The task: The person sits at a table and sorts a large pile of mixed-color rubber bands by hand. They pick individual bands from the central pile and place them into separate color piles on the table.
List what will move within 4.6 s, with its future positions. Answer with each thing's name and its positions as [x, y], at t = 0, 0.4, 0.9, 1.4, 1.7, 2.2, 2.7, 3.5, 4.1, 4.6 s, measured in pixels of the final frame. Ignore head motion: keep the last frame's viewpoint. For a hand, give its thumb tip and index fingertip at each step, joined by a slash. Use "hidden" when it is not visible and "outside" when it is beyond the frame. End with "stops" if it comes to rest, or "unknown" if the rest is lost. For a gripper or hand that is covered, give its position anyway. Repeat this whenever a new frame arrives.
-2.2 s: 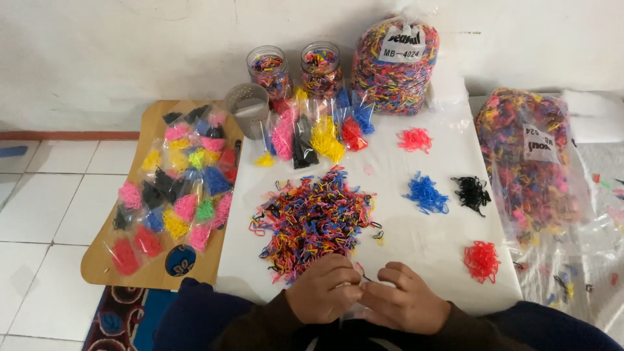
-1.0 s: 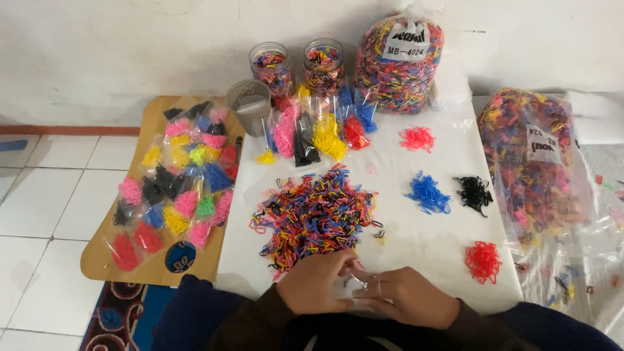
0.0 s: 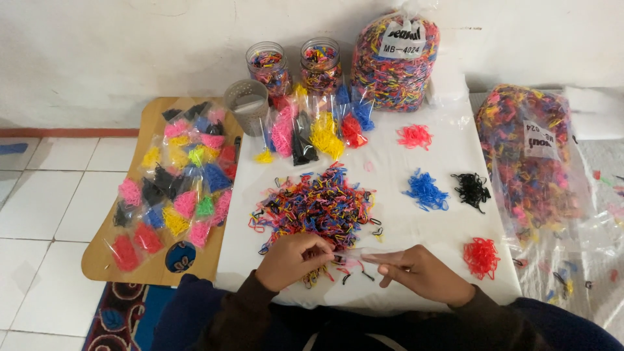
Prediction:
small clear plastic bag: [365, 258] [359, 290] [356, 276] [358, 284] [364, 288] [400, 268] [444, 235] [453, 236] [452, 241] [452, 242]
bunch of red rubber bands: [481, 257] [481, 257] [481, 257] [481, 257] [481, 257] [481, 257] [481, 257] [474, 256] [490, 245] [487, 245]
left hand: [333, 255]/[332, 254] [357, 322]/[366, 256] [353, 297]/[359, 258] [362, 305]/[369, 260] [365, 311]/[373, 268] [394, 290]/[395, 260] [449, 246]/[443, 221] [447, 246]/[445, 223] [446, 251]/[451, 229] [446, 251]/[452, 228]
right hand: [379, 270]/[362, 258] [363, 301]/[345, 293] [369, 287]/[358, 266] [366, 290]/[350, 277] [375, 298]/[357, 280] [461, 265]/[448, 245] [484, 287]/[467, 240] [476, 257]/[467, 253] [481, 246]/[479, 234] [479, 251]/[478, 234]

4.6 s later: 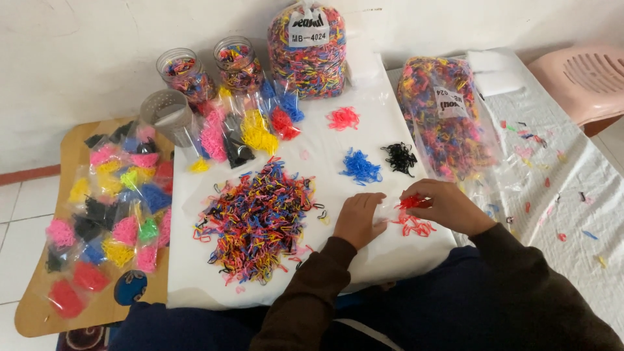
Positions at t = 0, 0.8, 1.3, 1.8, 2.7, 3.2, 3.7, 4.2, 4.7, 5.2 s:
small clear plastic bag: [387, 211] [385, 211] [384, 211] [375, 206] [378, 208] [379, 208] [382, 210] stops
bunch of red rubber bands: [412, 207] [399, 214] [401, 218] [406, 219] [411, 219] [412, 225] [417, 220] [410, 192] [388, 209] [381, 213]
left hand: [384, 221]/[384, 198] [384, 222]/[383, 198] [384, 220]/[381, 199] [388, 212]/[364, 194] [390, 216]/[373, 197] [391, 217]/[373, 197] [391, 218]/[375, 199] stops
right hand: [407, 214]/[404, 199] [413, 206]/[402, 201] [412, 200]/[406, 193] [404, 225]/[395, 209] [406, 234]/[397, 213] [418, 248]/[398, 227] [418, 227]/[413, 225] [409, 195]/[407, 189] [401, 210]/[396, 206] [400, 212]/[393, 205]

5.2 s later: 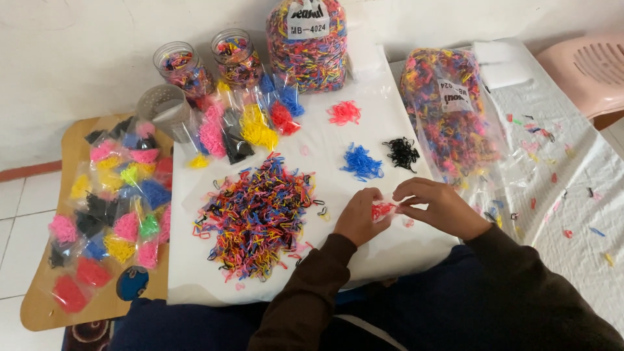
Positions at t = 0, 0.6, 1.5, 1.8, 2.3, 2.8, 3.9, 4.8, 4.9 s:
small clear plastic bag: [383, 209] [375, 205] [383, 207] [382, 209] [382, 210] [388, 209] [200, 146] [212, 149] [212, 149]
bunch of red rubber bands: [382, 210] [368, 206] [374, 210] [374, 211] [378, 211] [387, 211] [205, 155] [214, 162] [214, 162]
left hand: [388, 219]/[381, 196] [390, 210]/[366, 193] [392, 217]/[380, 199] [392, 218]/[380, 200] [396, 221]/[381, 193] [396, 222]/[386, 191] [217, 160]/[187, 153] [234, 176]/[229, 166] [234, 177]/[232, 167]
right hand: [401, 208]/[393, 202] [409, 239]/[392, 212] [415, 192]/[413, 184] [404, 201]/[400, 196] [402, 201]/[396, 199] [404, 207]/[408, 206] [388, 201]/[380, 184] [388, 203]/[379, 191] [389, 204]/[380, 192]

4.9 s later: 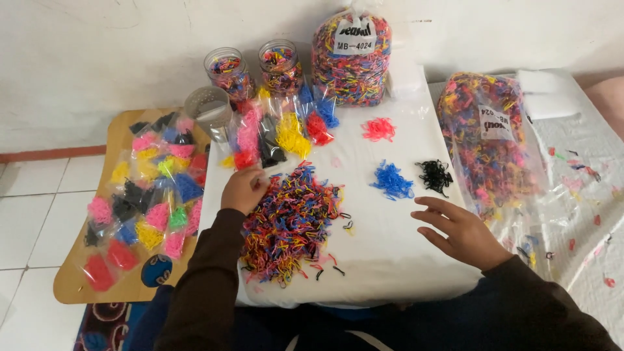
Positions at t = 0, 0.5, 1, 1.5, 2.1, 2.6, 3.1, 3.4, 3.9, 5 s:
left hand: [265, 183]/[264, 173] [273, 186]/[271, 173] [285, 198]/[298, 183] [309, 182]/[308, 171] [345, 182]/[343, 162] [332, 209]/[321, 208] [311, 210]/[305, 193] [270, 209]/[246, 190] [293, 229]/[272, 205] [258, 191]/[250, 178]
right hand: [420, 229]/[412, 216] [420, 230]/[412, 220] [418, 231]/[413, 221] [420, 232]/[414, 224] [409, 247]/[404, 238] [407, 249]/[403, 241] [384, 252]/[377, 239] [370, 250]/[364, 225] [318, 214]/[322, 194] [297, 182]/[290, 188]

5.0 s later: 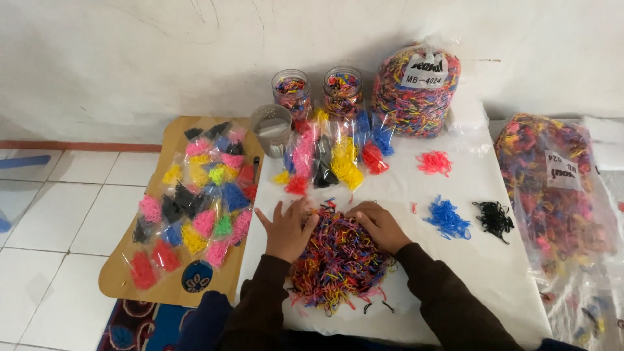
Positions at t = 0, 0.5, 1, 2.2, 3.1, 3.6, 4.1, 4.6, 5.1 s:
pile of mixed-color rubber bands: [336, 256] [335, 256] [335, 254] [340, 259] [348, 261] [343, 261] stops
blue rubber band: hidden hidden hidden hidden hidden hidden [409, 274] [395, 282] [386, 289]
left hand: [316, 215]/[306, 199] [309, 214]/[295, 211] [304, 236]/[287, 236] [342, 257]/[320, 232] [355, 273]/[346, 249] [371, 305]/[369, 285] [371, 303]/[372, 286] [385, 301]/[383, 284] [384, 291]/[385, 284]
right hand: [357, 210]/[346, 214] [355, 212]/[348, 198] [393, 210]/[395, 201] [357, 239]/[346, 231] [413, 267]/[397, 257] [408, 285]/[407, 274] [413, 278]/[411, 272] [402, 282]/[399, 284] [392, 289]/[385, 286]

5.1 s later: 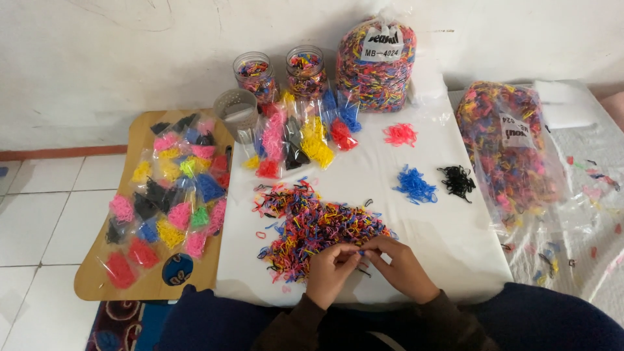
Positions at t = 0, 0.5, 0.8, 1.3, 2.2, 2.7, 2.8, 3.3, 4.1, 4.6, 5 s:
blue rubber band: [361, 253] [359, 252] [359, 252] [358, 251] [361, 250] [425, 199] [424, 198] hidden hidden hidden hidden
pink rubber band: hidden hidden hidden hidden hidden hidden hidden hidden hidden [385, 220] [399, 215]
left hand: [359, 256]/[360, 250] [354, 254]/[355, 250] [353, 254]/[354, 249] [354, 253]/[355, 250] [347, 250]/[349, 245] [342, 247]/[339, 235] [340, 246]/[338, 234] [347, 252]/[346, 245] [347, 274]/[345, 278] [358, 274]/[362, 266] [367, 281]/[369, 279]
right hand: [366, 253]/[360, 251] [376, 246]/[369, 238] [372, 247]/[369, 244] [360, 256]/[357, 250] [367, 252]/[365, 251] [428, 202]/[428, 197] [429, 203]/[428, 196] [393, 241]/[395, 234] [392, 219]/[386, 213] [386, 223]/[386, 222] [405, 221]/[401, 216]

